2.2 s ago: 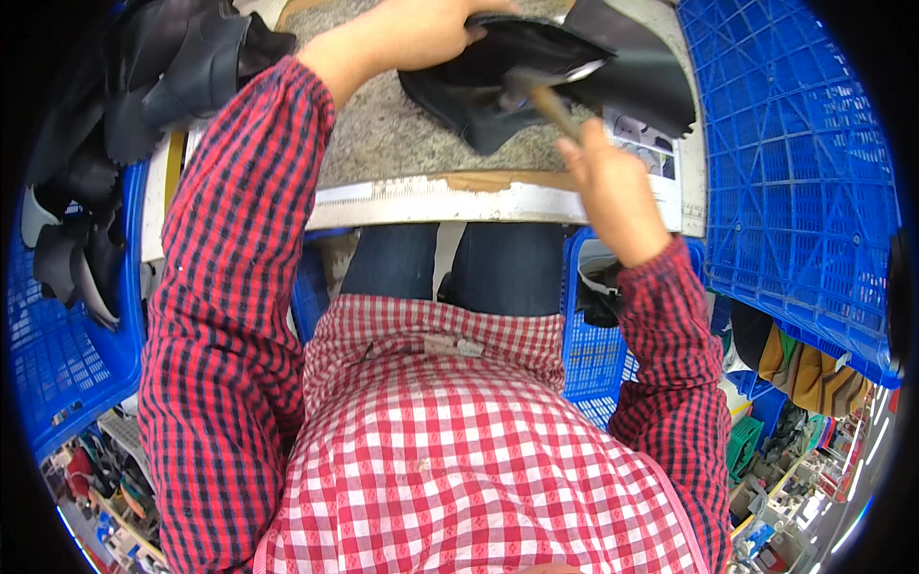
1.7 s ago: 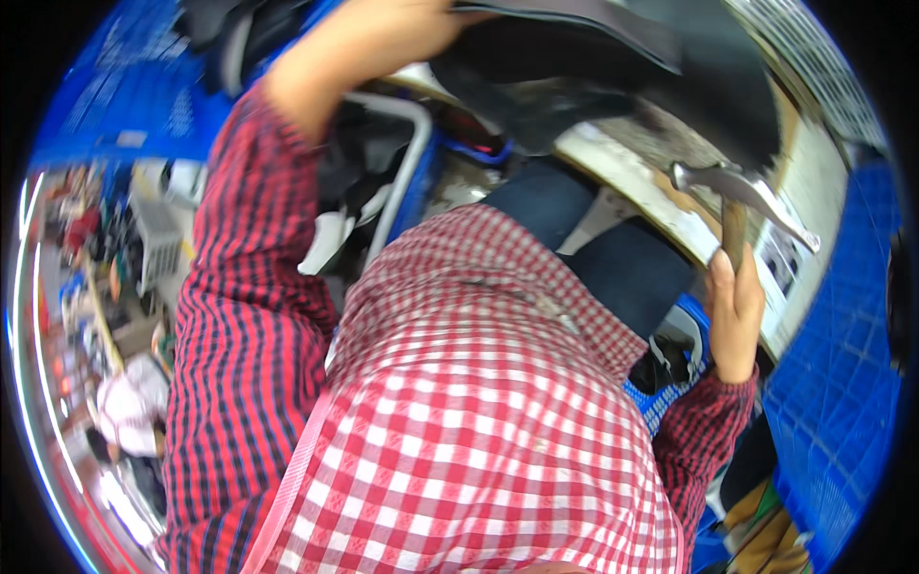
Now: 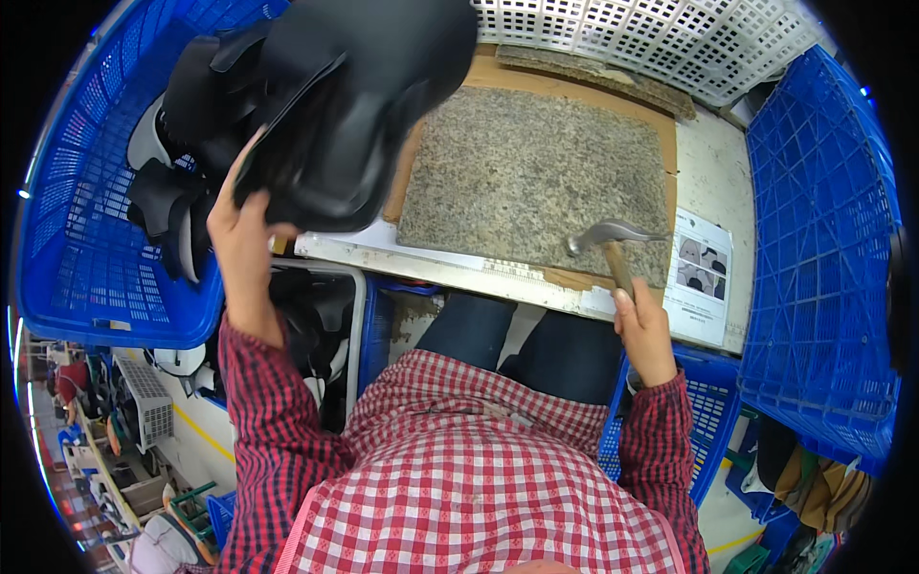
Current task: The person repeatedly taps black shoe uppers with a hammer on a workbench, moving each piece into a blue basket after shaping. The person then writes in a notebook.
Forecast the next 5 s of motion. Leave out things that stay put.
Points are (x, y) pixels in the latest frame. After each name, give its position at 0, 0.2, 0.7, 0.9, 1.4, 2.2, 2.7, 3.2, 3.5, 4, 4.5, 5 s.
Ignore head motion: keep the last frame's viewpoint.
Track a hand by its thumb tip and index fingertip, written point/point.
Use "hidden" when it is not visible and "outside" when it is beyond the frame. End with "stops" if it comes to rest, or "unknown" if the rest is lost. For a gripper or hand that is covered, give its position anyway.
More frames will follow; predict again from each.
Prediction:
wooden-handled metal hammer: (613, 253) (611, 252) (566, 200) (578, 186) (597, 209) (606, 226) (601, 238) (578, 196) (566, 209) (472, 294) (430, 300) (477, 274)
black leather shoe upper: (352, 108) (544, 143) (566, 171) (566, 167) (576, 159) (557, 185) (580, 175) (532, 177) (522, 174) (239, 338) (258, 403) hidden
left hand: (263, 203)/(267, 156) (431, 164)/(490, 125) (537, 142)/(551, 124) (548, 136)/(548, 118) (513, 138)/(519, 97) (577, 182)/(610, 142) (527, 180)/(575, 148) (520, 171)/(541, 128) (514, 184)/(536, 136) (266, 325)/(245, 284) (287, 379)/(267, 371) (253, 182)/(245, 162)
right hand: (619, 293)/(616, 293) (612, 299)/(619, 288) (582, 235)/(599, 229) (590, 226)/(610, 223) (604, 248)/(622, 241) (614, 263)/(631, 265) (603, 271)/(619, 268) (588, 234)/(611, 235) (581, 253)/(598, 248) (487, 335)/(500, 328) (453, 340)/(477, 335) (490, 321)/(511, 332)

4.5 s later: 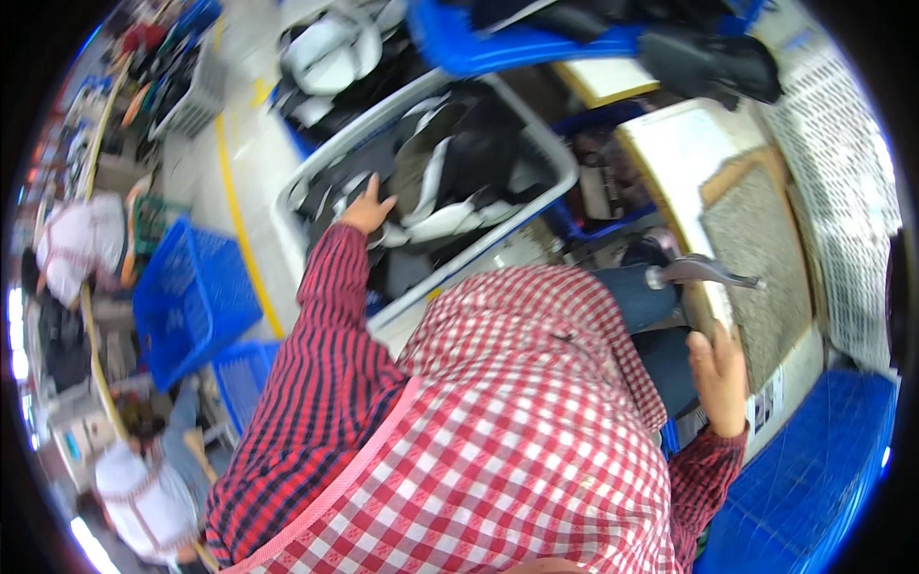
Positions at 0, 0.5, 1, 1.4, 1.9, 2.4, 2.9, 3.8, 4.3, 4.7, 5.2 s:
wooden-handled metal hammer: (696, 291) (717, 301) (707, 331) (747, 330) (771, 306) (749, 293) (733, 292) (739, 349) (776, 315) (787, 306) (757, 311)
black leather shoe upper: (707, 65) (707, 65) (740, 75) (753, 234) (745, 247) (747, 249) (748, 257) (778, 289) (787, 289) (769, 284) (789, 259)
left hand: (394, 195)/(373, 170) (655, 52)/(657, 31) (740, 51)/(759, 47) (739, 220)/(770, 206) (734, 247)/(757, 217) (738, 251)/(763, 216) (736, 240)/(765, 222) (776, 231)/(803, 243) (782, 262)/(802, 281) (789, 270)/(795, 271) (765, 243)/(790, 236)
right hand: (696, 335)/(700, 343) (707, 340)/(703, 356) (694, 360)/(692, 369) (733, 360)/(734, 365) (757, 332)/(758, 343) (744, 324)/(746, 335) (721, 325)/(722, 332) (728, 378)/(727, 380) (765, 353)/(767, 359) (770, 330)/(773, 338) (746, 342)/(747, 345)

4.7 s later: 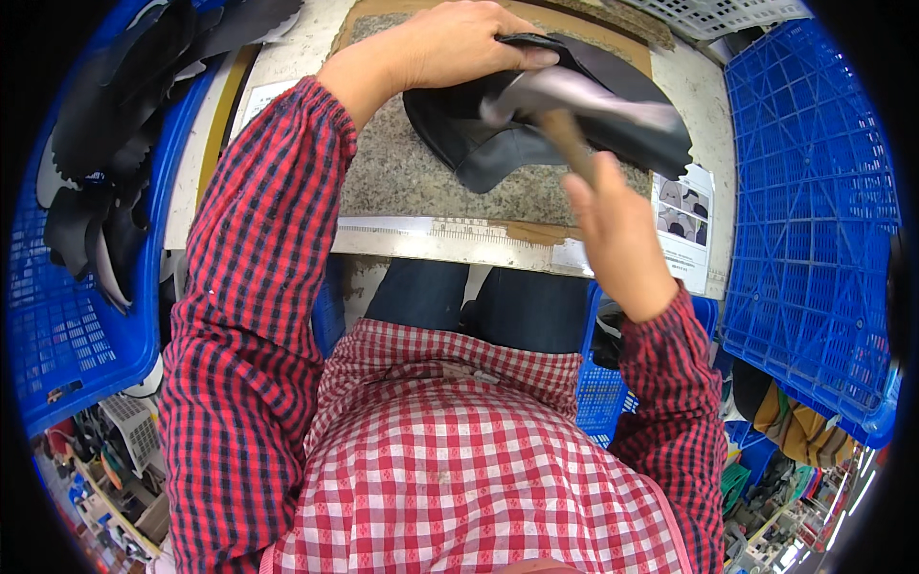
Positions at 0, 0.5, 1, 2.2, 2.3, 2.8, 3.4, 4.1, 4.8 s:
wooden-handled metal hammer: (560, 126) (563, 146) (485, 232) (487, 239) (505, 241) (498, 235) (538, 150) (491, 93) (440, 166)
black leather shoe upper: (538, 108) (474, 80) (170, 430) hidden hidden hidden hidden hidden hidden
black leather shoe upper: (122, 89) (122, 89) (122, 89) (122, 89) (122, 89) (201, 7) (402, 98) (402, 119) (410, 110)
black leather shoe upper: (89, 237) (89, 237) hidden (142, 197) (143, 192) (214, 211) stops
left hand: (521, 77)/(546, 59) (420, 125)/(440, 65) (157, 466)/(146, 440) (94, 244)/(93, 251) (101, 227)/(119, 227) unknown
right hand: (561, 188)/(586, 183) (579, 198)/(594, 188) (511, 281)/(530, 278) (506, 280)/(534, 287) (519, 287)/(544, 293) (516, 285)/(537, 285) (560, 212)/(578, 210) (495, 152)/(527, 154) (467, 207)/(496, 199)

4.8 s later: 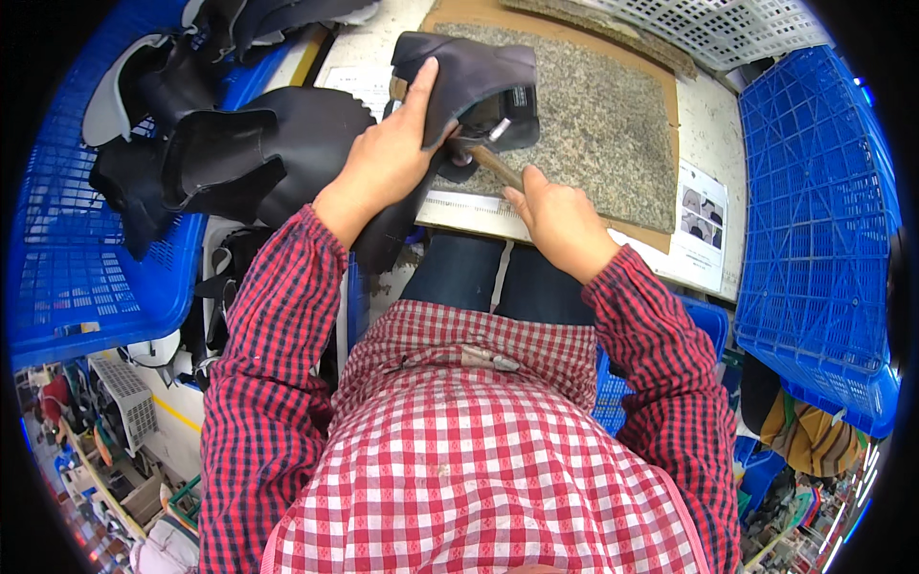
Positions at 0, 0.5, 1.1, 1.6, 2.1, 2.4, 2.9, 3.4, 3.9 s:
wooden-handled metal hammer: (485, 158) (580, 158) (568, 147) (587, 165) (518, 237) (500, 245) (494, 243) (542, 226) (562, 99)
black leather shoe upper: (452, 112) (556, 98) (564, 111) (582, 110) (223, 336) (217, 329) hidden hidden hidden
black leather shoe upper: (266, 151) (266, 151) (266, 151) (266, 151) (266, 151) (266, 151) (266, 151) (306, 42) (529, 80)
left hand: (442, 124)/(436, 62) (530, 115)/(582, 58) (523, 98)/(555, 70) (490, 127)/(526, 93) (204, 403)/(194, 361) (233, 367)/(218, 338) (153, 192)/(146, 174) (259, 15)/outside (475, 54)/(501, 39)
right hand: (508, 196)/(533, 192) (591, 201)/(610, 208) (591, 186)/(613, 189) (593, 200)/(609, 198) (536, 269)/(562, 270) (516, 278)/(544, 274) (515, 282)/(538, 282) (560, 271)/(572, 263) (568, 162)/(587, 168)

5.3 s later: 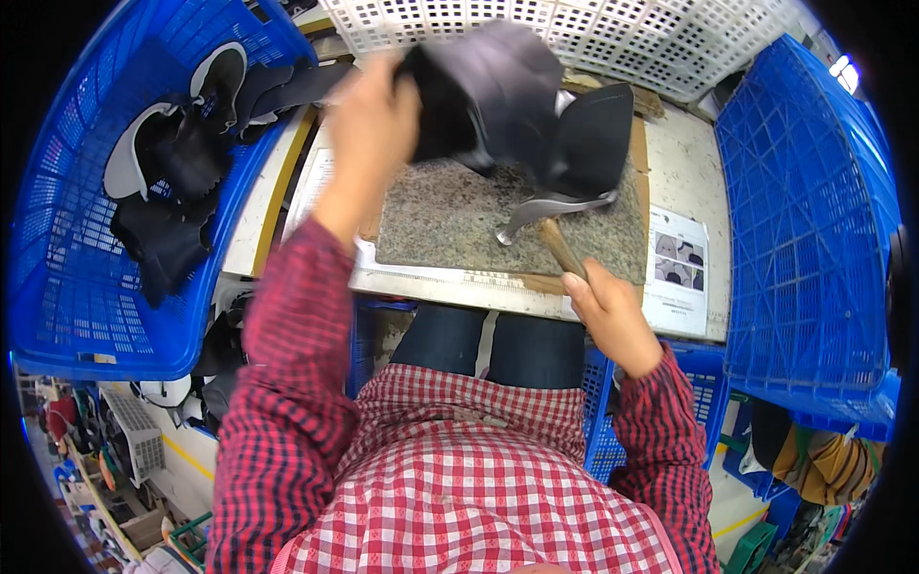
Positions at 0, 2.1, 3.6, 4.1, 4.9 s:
wooden-handled metal hammer: (551, 232) (535, 208) (473, 289) (527, 220) (475, 220)
black leather shoe upper: (510, 115) (479, 173) hidden hidden hidden
black leather shoe upper: (161, 241) hidden (174, 234) (452, 153) (482, 188)
left hand: (417, 81)/(401, 53) (463, 226)/(455, 201) (173, 225)/(171, 223) (401, 221)/(415, 208) (448, 157)/(449, 138)
right hand: (567, 276)/(578, 282) (545, 246)/(561, 243) (494, 322)/(513, 314) (535, 267)/(556, 267) (499, 242)/(526, 240)

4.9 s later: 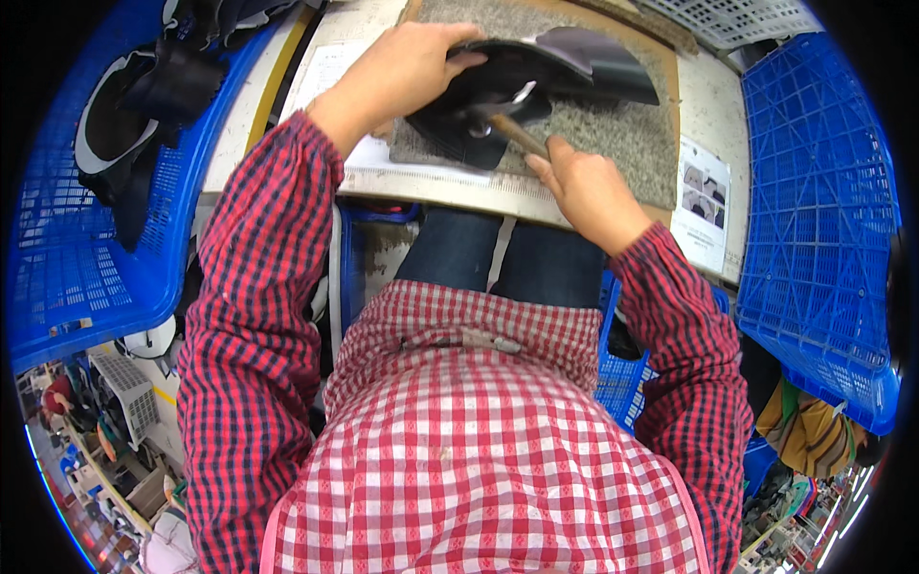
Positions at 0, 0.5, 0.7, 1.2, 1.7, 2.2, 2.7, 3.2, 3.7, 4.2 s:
wooden-handled metal hammer: (505, 126) (536, 106) (540, 114) (570, 87) (563, 144) (578, 91) (550, 126) (509, 172) (441, 217) (560, 127)
black leather shoe upper: (524, 89) (530, 76) (510, 67) (486, 89) (535, 91) (509, 96) (517, 97) (390, 135) (226, 396) hidden
left hand: (476, 56)/(477, 37) (461, 62)/(462, 14) (460, 120)/(402, 68) (531, 3)/outside (513, 38)/(558, 20) (473, 97)/(476, 52) (483, 98)/(488, 48) (352, 213)/(341, 139) (247, 388)/(223, 390) (135, 130)/(140, 141)
right hand: (534, 152)/(562, 154) (556, 138)/(579, 145) (546, 150)/(567, 159) (590, 152)/(609, 153) (570, 181)/(589, 185) (587, 143)/(611, 154) (573, 154)/(596, 158) (528, 205)/(543, 218) (471, 252)/(499, 249) (574, 168)/(593, 162)

